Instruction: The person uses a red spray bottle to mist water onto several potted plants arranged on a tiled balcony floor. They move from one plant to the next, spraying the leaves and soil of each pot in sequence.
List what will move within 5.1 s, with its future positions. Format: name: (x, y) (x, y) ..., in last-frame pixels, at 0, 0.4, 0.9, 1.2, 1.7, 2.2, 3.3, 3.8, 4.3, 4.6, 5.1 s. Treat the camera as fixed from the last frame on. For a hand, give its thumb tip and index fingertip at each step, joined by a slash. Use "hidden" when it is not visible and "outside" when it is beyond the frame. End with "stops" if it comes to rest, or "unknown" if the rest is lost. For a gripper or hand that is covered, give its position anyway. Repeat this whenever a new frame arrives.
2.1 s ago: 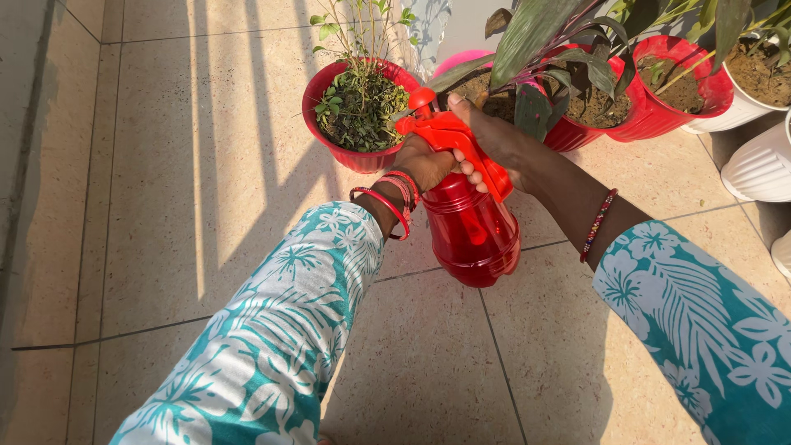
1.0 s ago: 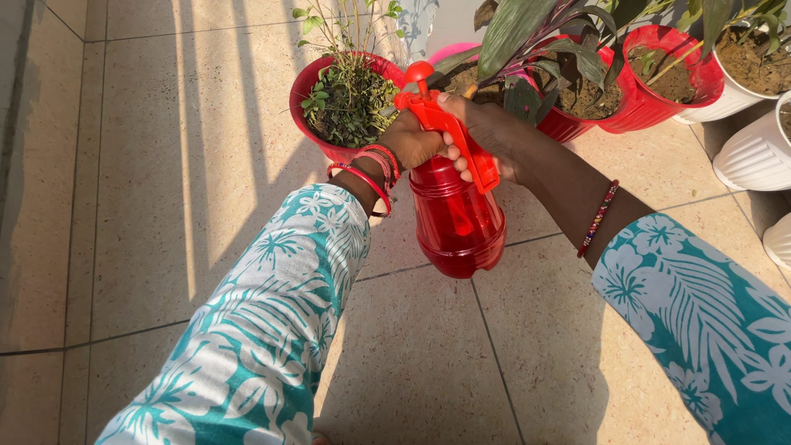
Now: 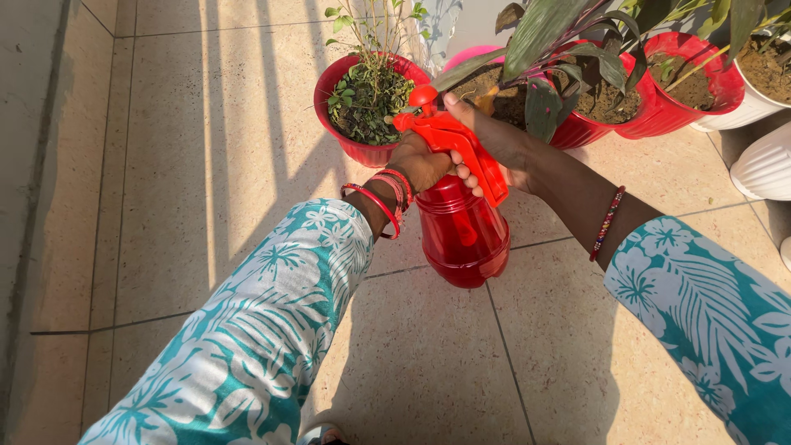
red pump spray bottle: (455, 206) (429, 203) (411, 191) (420, 202) (445, 202) (468, 200) (457, 179) (448, 171) (458, 175) (462, 176) (459, 168)
left hand: (447, 164)/(449, 147) (426, 163)/(426, 142) (404, 147)/(408, 124) (420, 159)/(427, 136) (442, 159)/(434, 142) (456, 160)/(459, 143) (359, 105)/(359, 102) (370, 96)/(360, 104) (365, 108)/(354, 109) (365, 120)/(355, 118) (417, 63)/(431, 101)
right hand: (457, 93)/(459, 156) (419, 108)/(419, 156) (399, 104)/(407, 148) (418, 97)/(409, 151) (448, 94)/(453, 157) (461, 109)/(458, 152) (437, 101)/(441, 141) (436, 94)/(441, 139) (439, 101)/(443, 137) (451, 83)/(458, 134) (451, 80)/(454, 126)

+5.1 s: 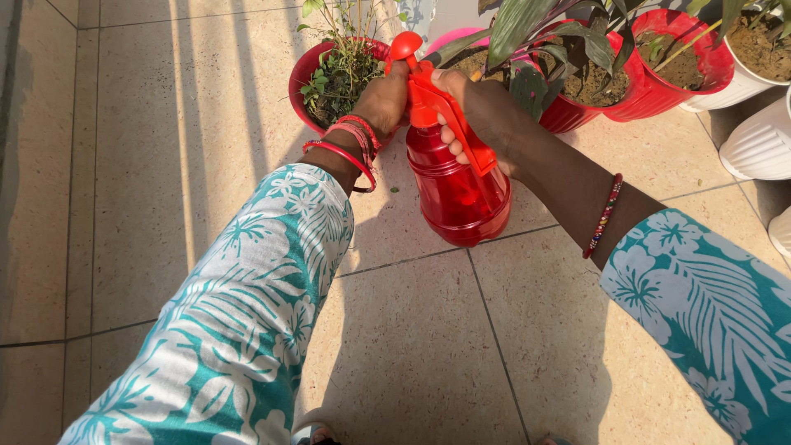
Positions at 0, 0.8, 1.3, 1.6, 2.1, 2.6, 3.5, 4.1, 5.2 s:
red pump spray bottle: (447, 162) (452, 161) (460, 170) (459, 170) (442, 165) (446, 166) (438, 164) (451, 181) (452, 173)
left hand: (402, 55)/(418, 95) (374, 108)/(382, 86) (369, 98)/(361, 99) (338, 83)/(328, 67) (350, 79)/(340, 70) (337, 84)/(335, 61) (344, 111)/(352, 102) (364, 49)/(357, 39) (366, 116)/(368, 83)
right hand: (435, 71)/(440, 119) (446, 82)/(445, 128) (449, 90)/(451, 135) (449, 92)/(451, 135) (436, 87)/(435, 130) (438, 90)/(440, 133) (433, 95)/(437, 136) (438, 108)/(443, 147) (444, 97)/(446, 137)

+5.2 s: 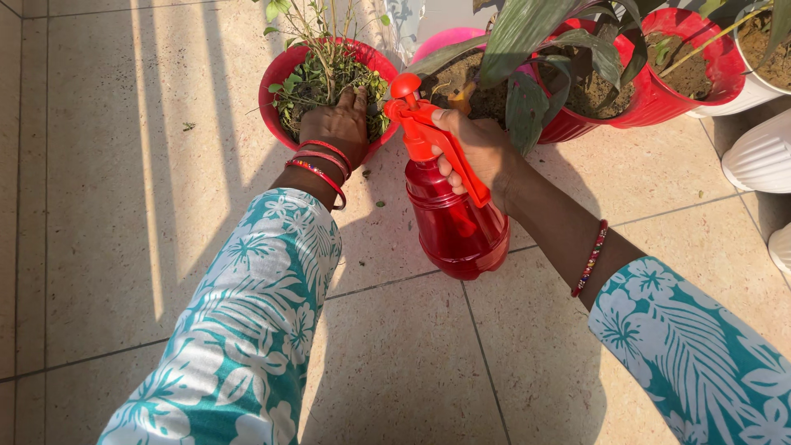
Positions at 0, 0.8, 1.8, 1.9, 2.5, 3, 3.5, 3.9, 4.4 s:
red pump spray bottle: (446, 193) (444, 196) (430, 194) (426, 192) (435, 188) (436, 184) (426, 186) (435, 180) (443, 177)
left hand: (355, 124)/(357, 88) (332, 130)/(339, 126) (293, 51)/(287, 36) (333, 75)/(321, 57) (320, 74)/(313, 56) (334, 78)/(330, 63) (335, 97)/(341, 92) (331, 97)/(331, 94) (372, 79)/(363, 57)
right hand: (438, 111)/(440, 153) (434, 118)/(438, 158) (432, 121)/(430, 159) (427, 128)/(425, 161) (455, 132)/(445, 162) (455, 125)/(447, 156) (436, 128)/(430, 160) (452, 118)/(442, 145) (479, 104)/(461, 141)

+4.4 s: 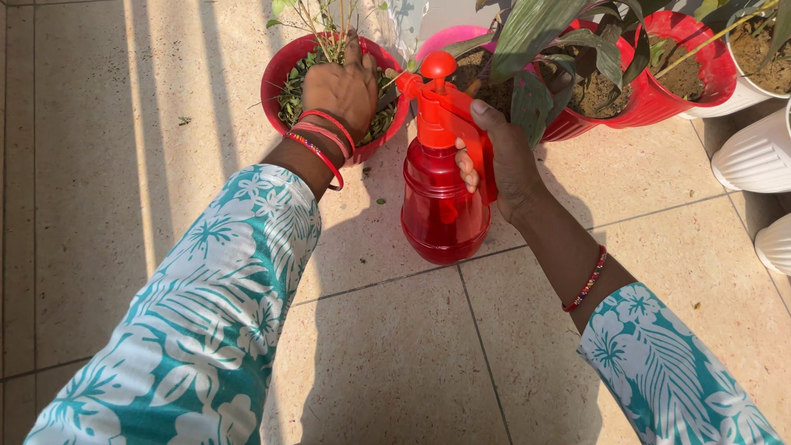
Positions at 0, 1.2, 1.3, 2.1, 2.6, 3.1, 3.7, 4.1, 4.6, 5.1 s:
red pump spray bottle: (442, 176) (460, 201) (455, 185) (437, 152) (418, 161) (422, 160) (422, 172) (424, 168) (430, 187) (485, 206)
left hand: (369, 73)/(359, 50) (392, 100)/(371, 102) (417, 75)/(402, 78) (466, 28)/(451, 63) (425, 33)/(405, 76) (444, 69)/(429, 102) (423, 89)/(425, 106) (419, 83)/(417, 104) (411, 78)/(397, 114) (451, 98)/(431, 136)
right hand: (481, 101)/(461, 139) (482, 88)/(454, 134) (483, 74)/(464, 135) (449, 71)/(433, 137) (433, 60)/(416, 141) (433, 78)/(421, 138) (416, 111)/(408, 151) (408, 112)/(414, 166) (410, 115)/(417, 171) (453, 126)/(465, 188)

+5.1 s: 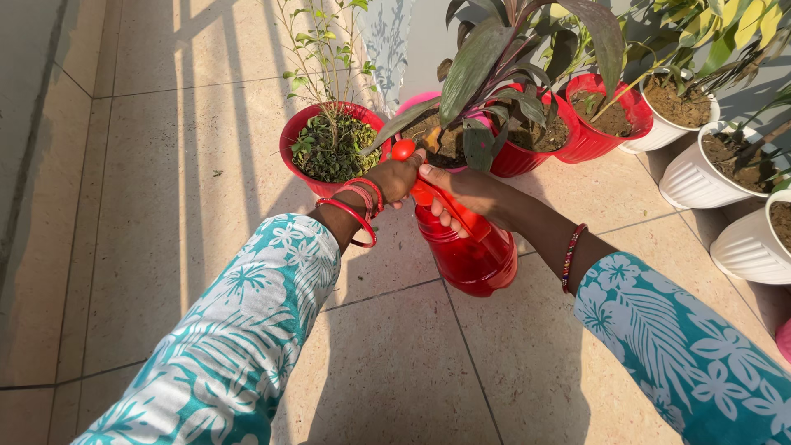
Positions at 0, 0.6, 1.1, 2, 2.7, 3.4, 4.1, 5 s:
red pump spray bottle: (460, 229) (542, 186) (593, 155) (611, 93) (697, 52) (596, 96) (589, 92) (563, 96)
left hand: (426, 146)/(415, 178) (501, 103)/(490, 130) (583, 96)/(577, 103) (571, 65)/(532, 71) (565, 83)/(577, 96) (511, 94)/(498, 119) (608, 57)/(572, 16) (535, 16)/(537, 27)
right hand: (425, 164)/(440, 213) (529, 100)/(532, 159) (623, 41)/(585, 86) outside/(640, 31) outside outside/(679, 15) outside/(628, 14) outside/(597, 9)

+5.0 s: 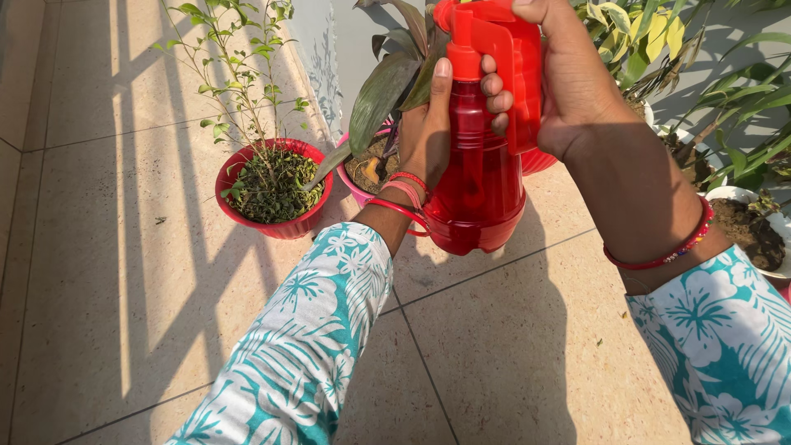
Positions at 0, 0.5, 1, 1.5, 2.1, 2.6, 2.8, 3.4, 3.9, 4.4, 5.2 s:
red pump spray bottle: (475, 138) (473, 144) (489, 149) (500, 146) (541, 134) (531, 146) (531, 154) (507, 175) (498, 179) (487, 180) (440, 195)
left hand: (441, 64)/(456, 69) (437, 76)/(451, 82) (443, 82)/(481, 84) (459, 86)/(478, 99) (521, 88)/(514, 84) (526, 110)/(502, 98) (528, 121)/(502, 118) (507, 118)/(509, 111) (493, 130)/(480, 106) (463, 150)/(471, 133) (401, 148)/(408, 141)
right hand: (526, 6)/(492, 56) (523, 3)/(475, 56) (509, 37)/(472, 65) (536, 25)/(500, 58) outside/(592, 44) (594, 22)/(568, 70) (578, 44)/(560, 78) (522, 72)/(514, 109) (519, 91)/(505, 121) (478, 123)/(478, 152) (384, 154)/(395, 188)

